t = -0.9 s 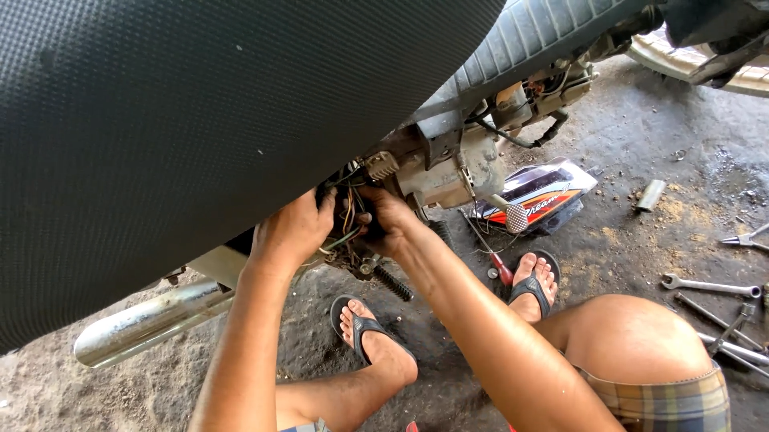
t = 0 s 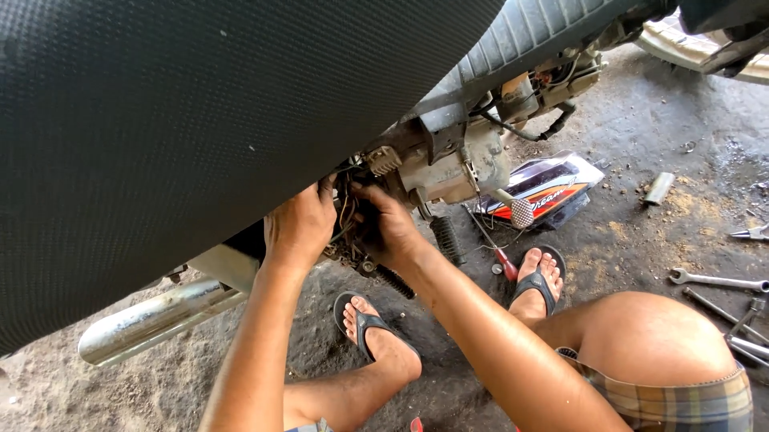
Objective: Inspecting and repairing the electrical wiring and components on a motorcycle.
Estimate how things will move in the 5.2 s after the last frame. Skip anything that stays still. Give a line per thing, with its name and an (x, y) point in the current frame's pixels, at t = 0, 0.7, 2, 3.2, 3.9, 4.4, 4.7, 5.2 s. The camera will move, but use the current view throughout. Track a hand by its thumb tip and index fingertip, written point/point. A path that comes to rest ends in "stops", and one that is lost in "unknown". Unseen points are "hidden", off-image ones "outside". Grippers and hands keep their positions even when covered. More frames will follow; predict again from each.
bundle of coloured wires with black connectors: (348, 218) (354, 221) (347, 217) (363, 222) (362, 224) (356, 229) stops
left hand: (330, 176)/(318, 160) (352, 179)/(330, 158) (329, 177)/(323, 160) (342, 190)/(326, 166) (348, 183)/(337, 169) (336, 185)/(332, 177) (335, 186)/(332, 177) (328, 188)/(334, 185)
right hand: (361, 185)/(355, 186) (363, 190)/(364, 174) (360, 177)/(348, 181) (378, 183)/(371, 193) (376, 187)/(368, 180) (379, 180)/(377, 202) (383, 187)/(382, 208) (391, 208)/(382, 213)

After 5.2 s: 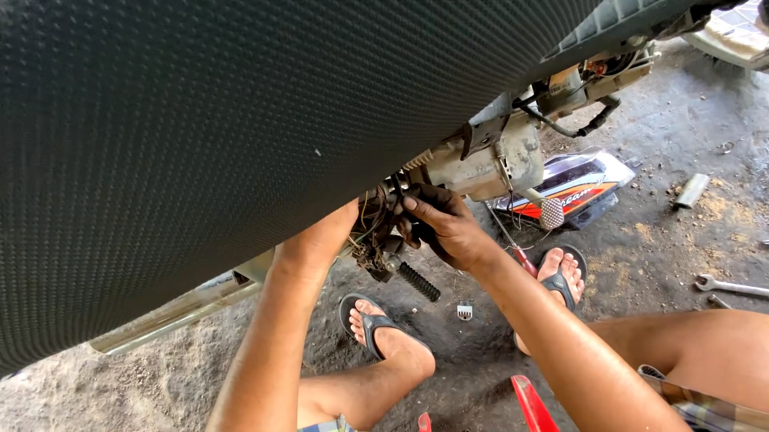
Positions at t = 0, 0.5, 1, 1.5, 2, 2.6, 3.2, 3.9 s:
bundle of coloured wires with black connectors: (376, 221) (374, 223) (370, 224) (369, 221) (369, 222) (365, 218) (372, 212) (390, 198)
left hand: (347, 174)/(353, 172) (346, 178)/(352, 171) (344, 178)/(349, 173) (339, 180)/(345, 175) (339, 183)/(341, 171) (336, 179)/(337, 170) (354, 170)/(348, 155) (379, 180)/(370, 140)
right hand: (411, 199)/(400, 203) (401, 209)/(395, 207) (398, 216)/(400, 199) (398, 208)/(396, 200) (389, 194)/(387, 180) (401, 190)/(392, 180) (382, 225)/(381, 222) (391, 243)/(405, 217)

